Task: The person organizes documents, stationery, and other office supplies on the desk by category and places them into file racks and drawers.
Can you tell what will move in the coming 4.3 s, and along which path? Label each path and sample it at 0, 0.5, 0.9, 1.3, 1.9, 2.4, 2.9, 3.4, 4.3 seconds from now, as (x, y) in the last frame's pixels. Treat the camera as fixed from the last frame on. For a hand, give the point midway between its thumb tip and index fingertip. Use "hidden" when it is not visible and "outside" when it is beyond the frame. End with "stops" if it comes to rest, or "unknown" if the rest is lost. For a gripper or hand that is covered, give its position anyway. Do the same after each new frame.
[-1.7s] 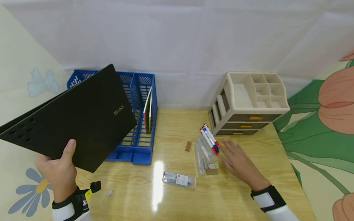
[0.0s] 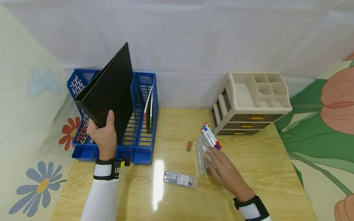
black folder: (111, 95) (118, 102) (121, 105) (124, 107) stops
left hand: (115, 110) (126, 117) (129, 120) (131, 122) (131, 125) (129, 135) (150, 144) (173, 156) (177, 166)
right hand: (215, 159) (214, 159) (214, 160) (214, 160) (226, 154) (239, 145) (248, 138) (263, 128) (268, 117)

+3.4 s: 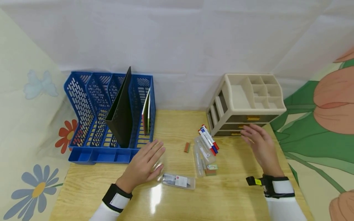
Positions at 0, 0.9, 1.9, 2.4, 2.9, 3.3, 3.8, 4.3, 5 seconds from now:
translucent drawer with gold handle: (252, 118) (252, 118) (255, 125) (258, 130) stops
left hand: (171, 157) (175, 167) (175, 169) (178, 175) (180, 177) (186, 173) (194, 170) (199, 170) (198, 168)
right hand: (259, 128) (263, 118) (270, 130) (275, 141) (277, 146) (265, 153) (235, 157) (214, 173) (215, 174)

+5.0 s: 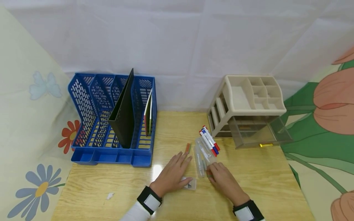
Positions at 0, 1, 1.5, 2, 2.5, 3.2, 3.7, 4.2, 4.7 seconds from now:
left hand: (199, 168) (195, 161) (189, 162) (188, 166) (183, 167) (179, 167) (178, 167) (176, 164) (176, 159)
right hand: (216, 174) (220, 173) (225, 164) (246, 148) (253, 127) (248, 127) (246, 128) (249, 129) (237, 135)

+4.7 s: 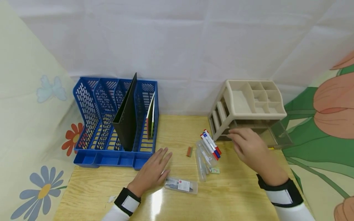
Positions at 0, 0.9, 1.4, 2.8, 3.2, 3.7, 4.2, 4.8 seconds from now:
narrow brown eraser: (190, 152) (190, 152) hidden (192, 150) (204, 147) (224, 141) (243, 132) (254, 130)
left hand: (178, 162) (182, 159) (184, 158) (183, 156) (182, 156) (181, 161) (179, 163) (179, 167)
right hand: (238, 138) (200, 152) (194, 154) (199, 151) (210, 148) (231, 140) (256, 133) (263, 132)

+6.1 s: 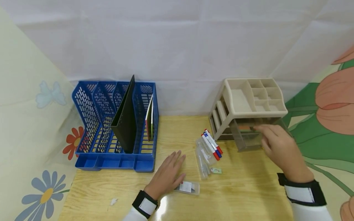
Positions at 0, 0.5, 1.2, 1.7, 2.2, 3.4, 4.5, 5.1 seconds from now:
white and green eraser: (216, 171) (216, 171) (214, 170) (215, 171) (228, 166) (247, 133) hidden hidden
left hand: (192, 165) (197, 163) (204, 163) (205, 162) (208, 160) (217, 156) (202, 155) (191, 156)
right hand: (267, 132) (247, 158) (223, 173) (222, 170) (233, 166) (251, 133) (250, 134) (244, 139)

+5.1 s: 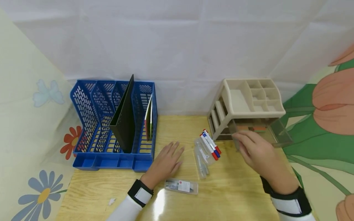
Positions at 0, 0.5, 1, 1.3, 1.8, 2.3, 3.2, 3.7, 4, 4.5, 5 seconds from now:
small clear plastic case: (206, 169) (206, 169) (206, 169) (206, 169) (205, 169) (207, 170) (230, 155) (256, 139) (259, 136) hidden hidden
left hand: (190, 155) (187, 161) (186, 166) (186, 166) (187, 167) (189, 167) (201, 163) (204, 161) (206, 163) (206, 163) (199, 164)
right hand: (243, 139) (220, 158) (216, 166) (213, 168) (211, 168) (214, 169) (236, 152) (261, 137) (267, 135) (263, 134) (263, 134)

